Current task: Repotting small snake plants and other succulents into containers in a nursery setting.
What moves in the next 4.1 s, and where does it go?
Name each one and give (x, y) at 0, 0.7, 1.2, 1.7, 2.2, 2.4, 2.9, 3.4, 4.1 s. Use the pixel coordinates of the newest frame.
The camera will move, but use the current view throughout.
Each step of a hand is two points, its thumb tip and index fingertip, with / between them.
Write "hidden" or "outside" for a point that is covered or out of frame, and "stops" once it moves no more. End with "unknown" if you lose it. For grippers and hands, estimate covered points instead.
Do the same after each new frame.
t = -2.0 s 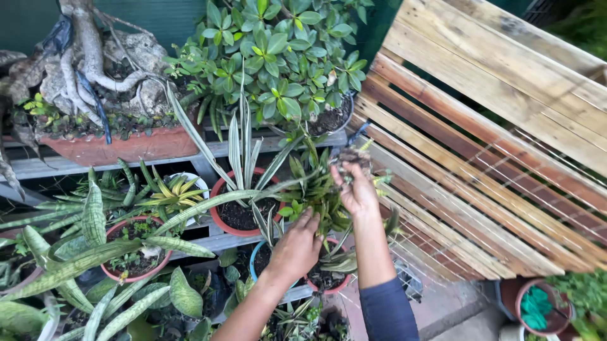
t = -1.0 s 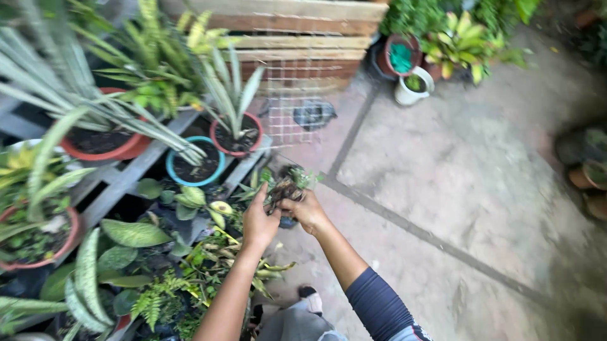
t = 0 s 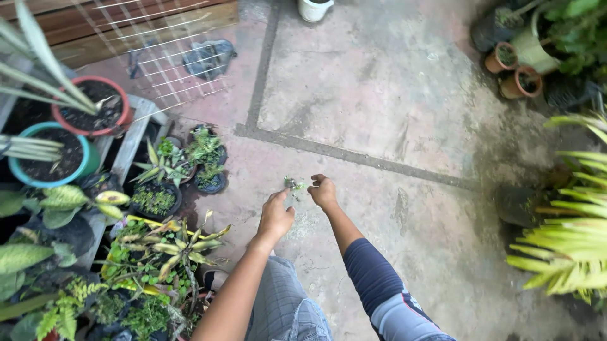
left hand: (292, 208)/(287, 188) (137, 278)/(126, 269) outside outside outside outside outside outside outside
right hand: (310, 189)/(314, 178) (153, 241)/(143, 235) outside outside outside outside outside outside outside

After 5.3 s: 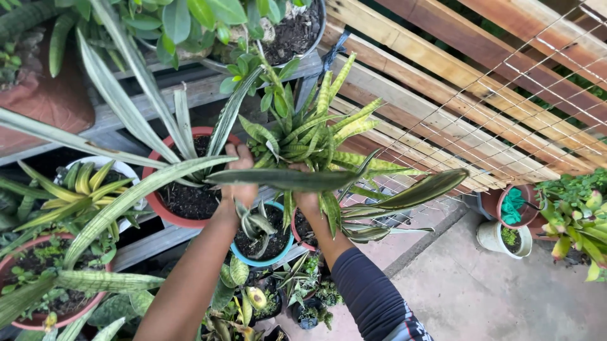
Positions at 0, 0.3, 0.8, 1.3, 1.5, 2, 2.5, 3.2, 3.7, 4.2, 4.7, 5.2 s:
bunch of green weeds with a pale dry leaf: hidden hidden hidden hidden hidden hidden (288, 258) (304, 236) hidden hidden hidden hidden
left hand: (252, 164)/(242, 151) (255, 155)/(259, 154) (257, 155)/(261, 151) (267, 157)/(265, 153) (261, 165)/(260, 159) (251, 197)/(250, 187) (234, 277)/(239, 275) (277, 184)/(278, 178) (270, 179)/(269, 171) (206, 189)/(205, 181) (280, 181)/(275, 173) (291, 201)/(286, 192)
right hand: (301, 173)/(295, 169) (307, 176)/(297, 171) (299, 173)/(293, 166) (292, 174)/(286, 168) (289, 181)/(286, 171) (286, 181)/(285, 166) (289, 254)/(285, 243) (302, 236)/(297, 229) (295, 207)/(308, 191) (321, 176)/(311, 171) (314, 185)/(310, 188) (308, 186)/(307, 185)

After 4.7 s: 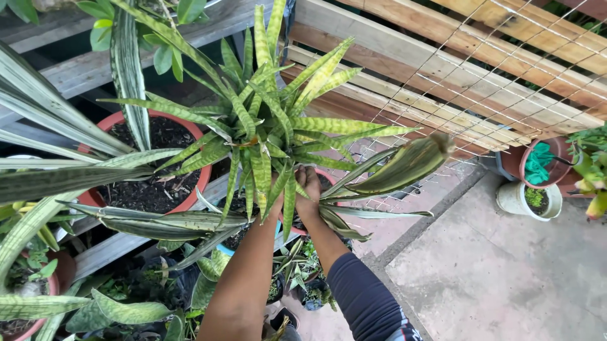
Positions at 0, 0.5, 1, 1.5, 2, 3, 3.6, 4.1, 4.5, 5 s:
bunch of green weeds with a pale dry leaf: hidden hidden (267, 227) (282, 194) (267, 195) hidden hidden hidden hidden (206, 138)
left hand: (255, 168)/(250, 158) (273, 188)/(268, 178) (271, 224)/(274, 228) (290, 195)/(285, 195) (271, 191)/(267, 183) (255, 154)/(248, 145) (257, 148)/(256, 142) (252, 138)/(251, 132) (243, 152)/(244, 148) (199, 126)/(210, 146)
right hand: (300, 167)/(296, 171) (293, 168)/(293, 168) (288, 173)/(291, 165) (288, 161)/(283, 155) (287, 166)/(282, 160) (278, 173)/(276, 168) (278, 173)/(275, 170) (278, 171)/(273, 162) (279, 160)/(275, 151) (283, 182)/(282, 177)

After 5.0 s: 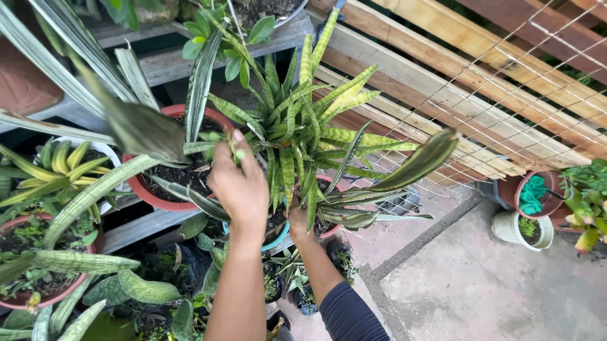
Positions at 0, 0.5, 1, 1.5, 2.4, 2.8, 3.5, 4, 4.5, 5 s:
bunch of green weeds with a pale dry leaf: (229, 144) (239, 115) (244, 126) (269, 241) outside (358, 326) (358, 326) (358, 326) (358, 326) hidden
left hand: (237, 136)/(242, 154) (248, 131)/(245, 130) (249, 140)/(248, 143) (281, 257)/(276, 266) outside (328, 242)/(329, 237) (314, 191)/(311, 185) (311, 217)/(307, 214) (346, 238)/(344, 229) (369, 164)/(349, 158)
right hand: (294, 191)/(294, 186) (272, 209)/(275, 209) (286, 222)/(282, 218) (298, 247)/(292, 245) outside (389, 255)/(387, 253) (357, 152)/(352, 145) (373, 167)/(366, 164) (350, 163)/(346, 160) (354, 149)/(346, 131)

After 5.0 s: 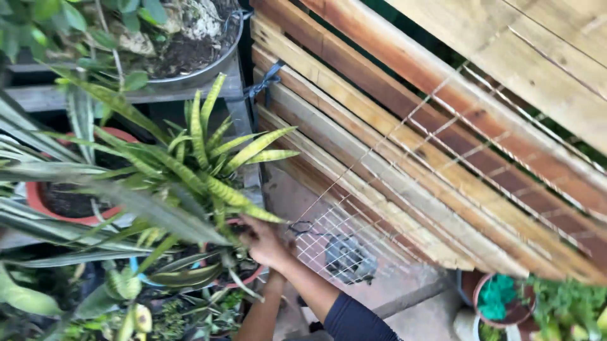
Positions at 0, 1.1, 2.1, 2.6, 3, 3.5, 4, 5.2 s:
left hand: (296, 241)/(277, 229) (226, 200)/(225, 201) (228, 207)/(222, 205) (223, 209)/(221, 208) (232, 205)/(217, 206) (230, 200)/(219, 207) (237, 205)/(223, 204) (222, 209)/(220, 206)
right hand: (242, 234)/(241, 211) (224, 181)/(221, 179) (235, 198)/(229, 184) (235, 201)/(227, 189) (240, 183)/(238, 176) (216, 168)/(215, 152) (230, 173)/(227, 163) (231, 191)/(230, 188)

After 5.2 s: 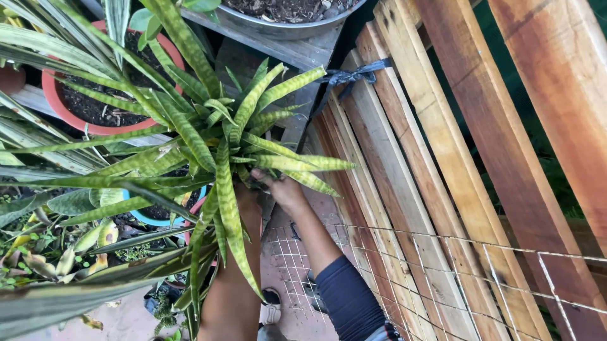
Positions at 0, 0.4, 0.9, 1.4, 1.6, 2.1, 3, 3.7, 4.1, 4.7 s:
small dark clump of soil and debris: (267, 177) hidden hidden hidden (267, 199) (254, 305) outside outside hidden hidden
left hand: (239, 174)/(239, 169) (238, 182)/(227, 172) (244, 176)/(232, 177) (245, 183)/(229, 172) (247, 199)/(236, 194) (237, 310)/(237, 309) outside outside outside outside
right hand: (255, 173)/(257, 166) (270, 166)/(271, 155) (250, 156)/(251, 152) (262, 167)/(258, 161) (266, 192)/(267, 187) (235, 312)/(238, 312) outside outside outside outside

